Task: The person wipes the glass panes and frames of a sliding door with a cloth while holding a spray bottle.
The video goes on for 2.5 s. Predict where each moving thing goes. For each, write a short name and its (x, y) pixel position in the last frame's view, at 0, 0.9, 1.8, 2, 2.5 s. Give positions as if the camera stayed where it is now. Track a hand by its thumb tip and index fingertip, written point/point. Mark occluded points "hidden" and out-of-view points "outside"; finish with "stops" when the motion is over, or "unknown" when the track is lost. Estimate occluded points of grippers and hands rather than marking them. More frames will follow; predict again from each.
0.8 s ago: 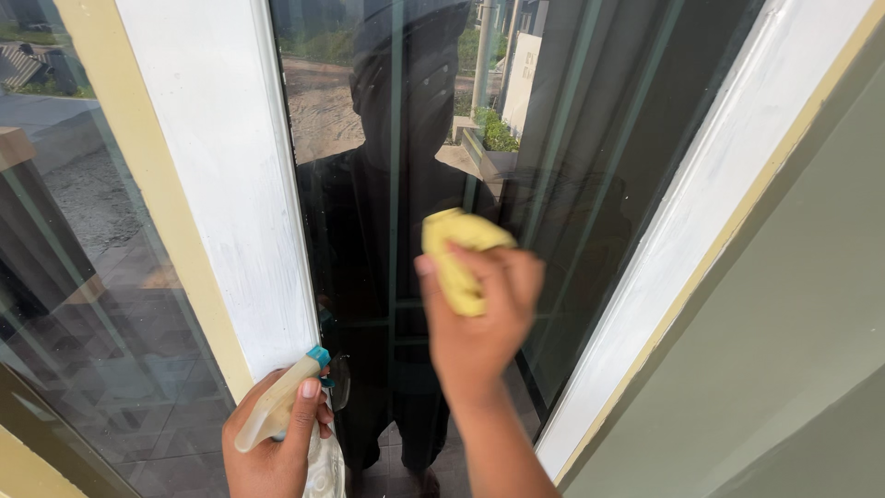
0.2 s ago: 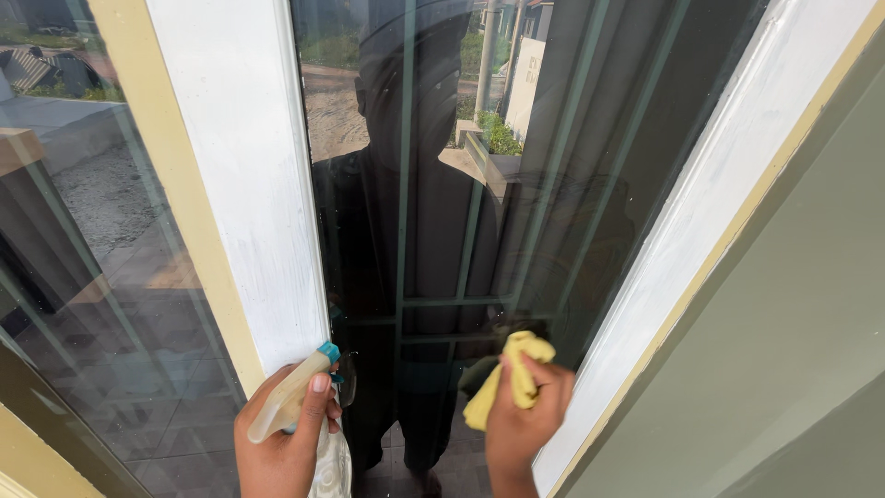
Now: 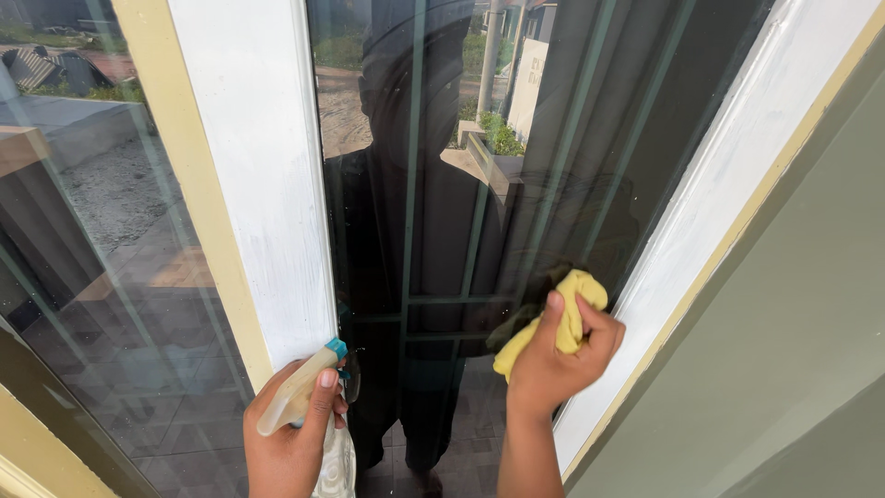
yellow cleaning cloth: (556, 320) (542, 335) (500, 414) (534, 408) (475, 371)
translucent spray bottle with teal nozzle: (319, 412) (318, 411) (320, 415) (317, 428) (304, 459)
left hand: (333, 366)/(340, 367) (331, 365)/(340, 365) (330, 369)/(339, 365) (327, 382)/(336, 376) (320, 416)/(329, 406)
right hand: (550, 297)/(569, 304) (546, 309)/(562, 323) (486, 405)/(504, 399) (523, 398)/(546, 394) (450, 365)/(472, 359)

